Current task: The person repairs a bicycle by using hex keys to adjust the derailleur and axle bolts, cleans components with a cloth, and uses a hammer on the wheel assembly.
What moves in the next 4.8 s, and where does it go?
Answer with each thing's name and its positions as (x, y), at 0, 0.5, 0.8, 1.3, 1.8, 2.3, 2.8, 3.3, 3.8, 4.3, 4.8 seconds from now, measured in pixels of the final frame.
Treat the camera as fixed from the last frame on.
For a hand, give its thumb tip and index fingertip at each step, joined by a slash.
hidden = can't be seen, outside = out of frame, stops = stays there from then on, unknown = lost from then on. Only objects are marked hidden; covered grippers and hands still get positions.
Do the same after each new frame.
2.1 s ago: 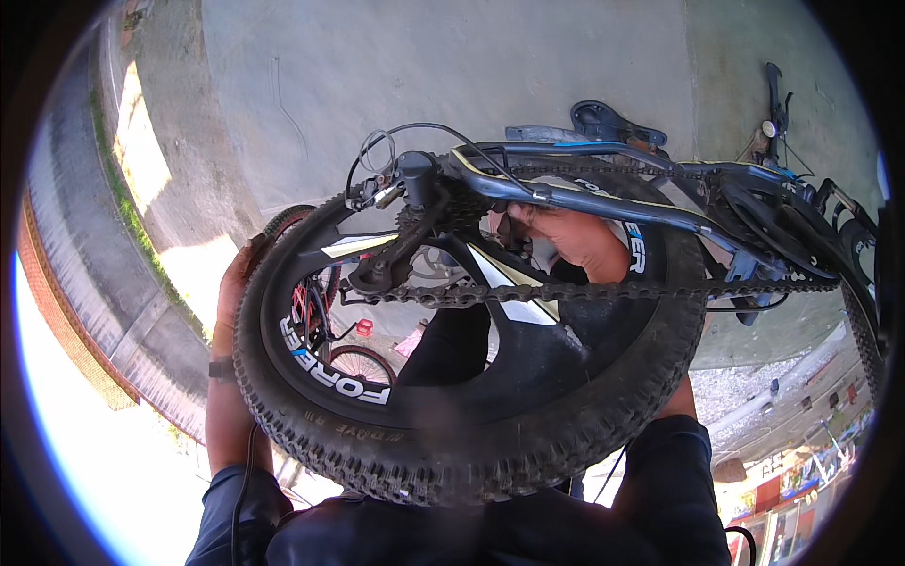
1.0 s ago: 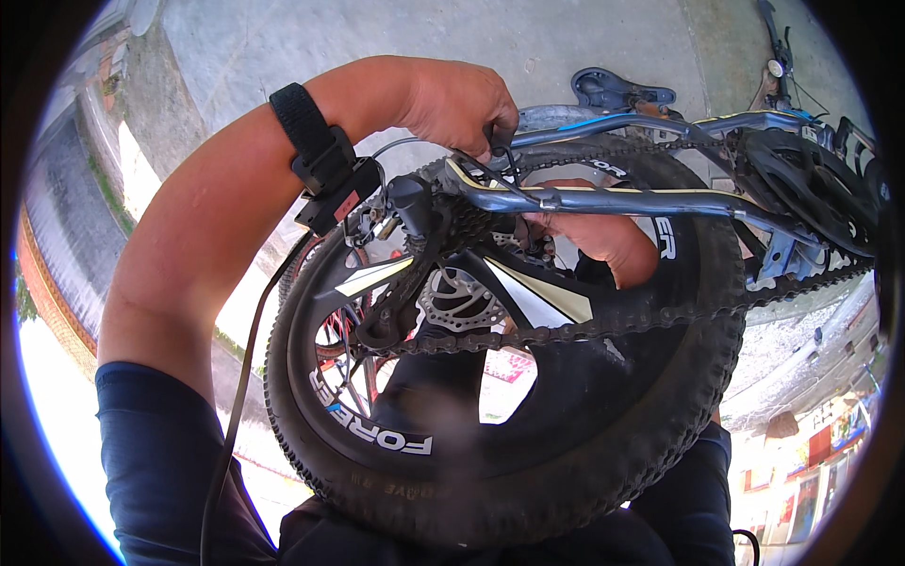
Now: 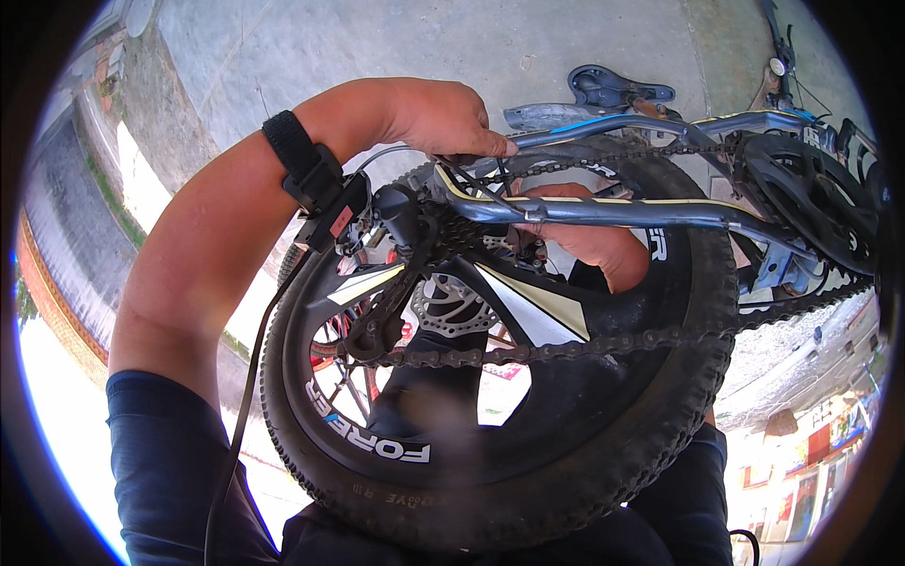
black L-shaped hex key: (502, 173) (502, 173) (502, 176) (497, 155) (321, 272) (233, 346) (342, 349) (364, 343) (316, 338) (326, 347) (328, 358)
left hand: (514, 153)/(458, 160) (508, 161)/(500, 149) (501, 166)/(507, 157) (502, 135)/(500, 129) (249, 3)/outside (234, 386)/(230, 370) (333, 365)/(335, 359) (349, 361)/(350, 357) (301, 363)/(306, 359) (311, 368)/(315, 362) (315, 379)/(319, 372)
right hand: (517, 220)/(508, 214) (516, 223)/(515, 223) (514, 224)/(515, 224) (522, 217)/(520, 199) (614, 258)/(604, 242) (644, 378)/(635, 347) (622, 490)/(626, 426) (608, 488)/(616, 447) (614, 470)/(616, 436) (608, 471)/(608, 440) (610, 472)/(607, 434)

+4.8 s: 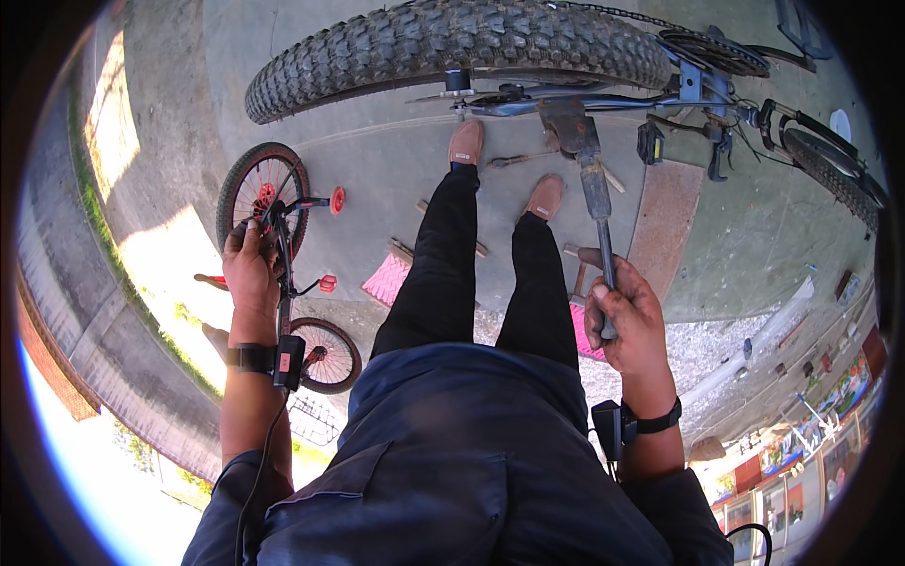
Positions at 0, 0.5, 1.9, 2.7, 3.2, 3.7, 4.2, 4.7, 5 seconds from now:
black L-shaped hex key: (271, 201) (218, 128) (231, 14) outside (491, 9) (496, 41) (501, 57) stops
left hand: (249, 220)/(255, 219) (187, 161)/(193, 158) (189, 40)/(200, 39) outside outside (498, 21)/(504, 24) stops
right hand: (602, 289)/(586, 255) (595, 288)/(592, 255) (595, 290)/(598, 256) (588, 291)/(605, 272) (591, 323)/(607, 298) (602, 337)/(616, 319) (598, 338)/(612, 320) (603, 325)/(612, 315) (602, 328)/(611, 319)

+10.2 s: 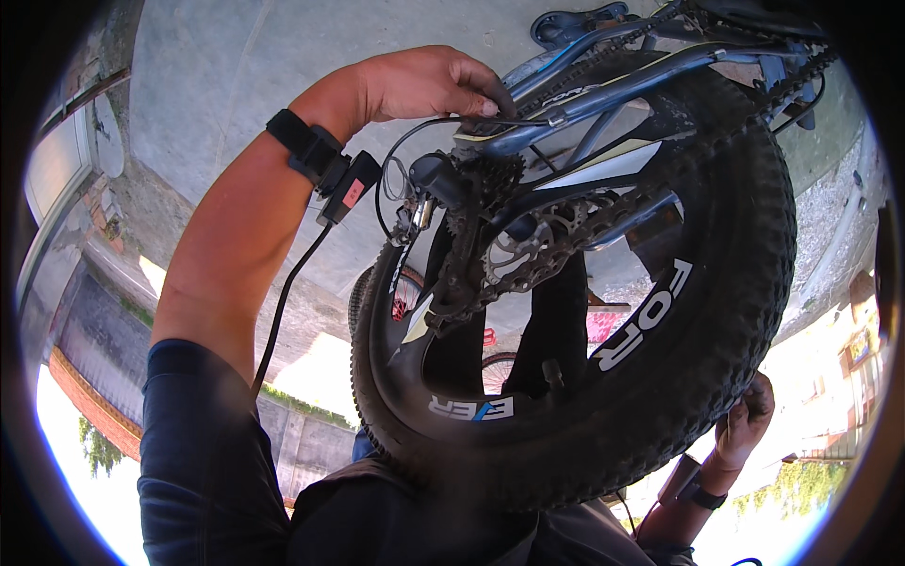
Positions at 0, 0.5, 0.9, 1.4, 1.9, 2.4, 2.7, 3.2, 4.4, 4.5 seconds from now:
black L-shaped hex key: (533, 146) (528, 147) (403, 40) (432, 404) (322, 319) (415, 329) (432, 326) (438, 323) (446, 322) (447, 321)
black bicycle rear wheel with knobby tire: (556, 279) (556, 279) (556, 279) (559, 276) (495, 180) (506, 227) stops
left hand: (487, 111)/(505, 110) (487, 102)/(497, 106) (337, 64)/(362, 56) (499, 444)/(436, 446) (375, 340)/(350, 334) (437, 337)/(423, 332) (455, 341)/(441, 335) (461, 340)/(446, 332) (467, 339)/(455, 332) (467, 339)/(455, 332)
right hand: (737, 399)/(743, 371) (733, 393)/(741, 368) (730, 379)/(735, 350) (722, 350)/(726, 315) (732, 352)/(739, 317) stops

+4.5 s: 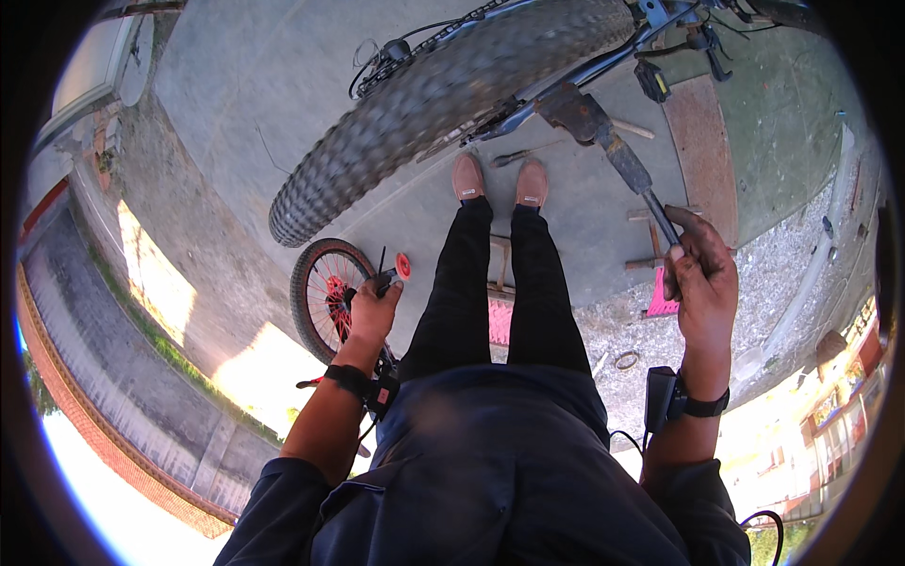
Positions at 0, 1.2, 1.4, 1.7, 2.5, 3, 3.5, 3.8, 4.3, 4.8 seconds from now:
black L-shaped hex key: (382, 265) (428, 289) (455, 296) (480, 298) (471, 292) (463, 283) stops
left hand: (398, 284)/(388, 281) (438, 299)/(445, 303) (462, 306)/(472, 307) (484, 306)/(492, 307) (477, 297)/(486, 301) (470, 295)/(480, 301) (468, 294)/(479, 301) (467, 295)/(477, 300) (470, 294)/(479, 298) (462, 292)/(477, 294)
right hand: (675, 250)/(675, 213) (691, 231)/(688, 193) (687, 221)/(684, 184) (687, 224)/(684, 185) (686, 241)/(683, 202) stops

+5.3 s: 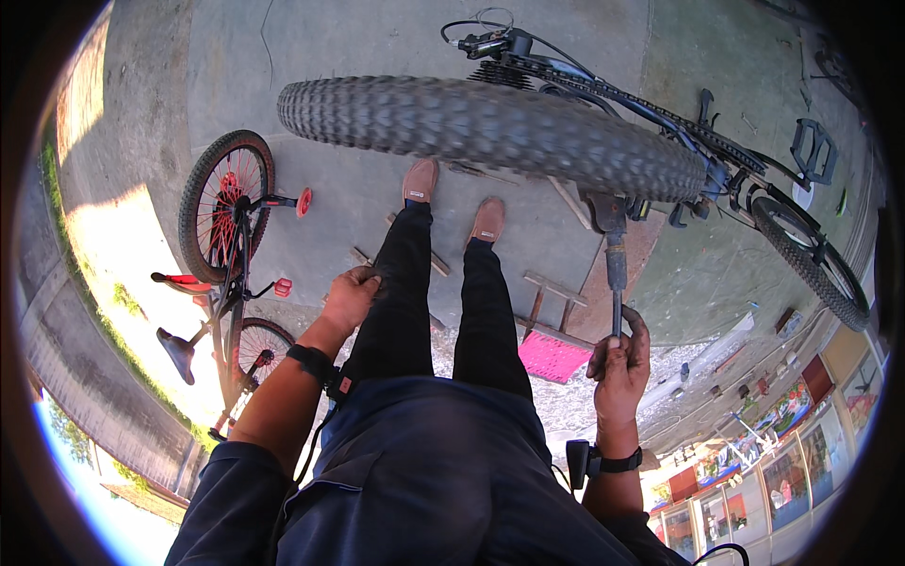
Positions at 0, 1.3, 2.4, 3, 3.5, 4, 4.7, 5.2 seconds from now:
black L-shaped hex key: (376, 263) (471, 235) (488, 241) (522, 186) (524, 182) (524, 185) (516, 209) hidden
left hand: (377, 279)/(382, 276) (448, 249)/(450, 249) (491, 231)/(495, 234) (531, 158)/(540, 159) (532, 155)/(545, 156) (529, 159)/(542, 161) (511, 190)/(507, 190) (471, 198)/(470, 189)
right hand: (618, 339)/(625, 308) (646, 373)/(625, 317) (485, 255)/(480, 248) (510, 213)/(509, 202) (508, 213)/(512, 203) (507, 216)/(515, 206) (543, 240)/(556, 230) (516, 234)/(528, 222)

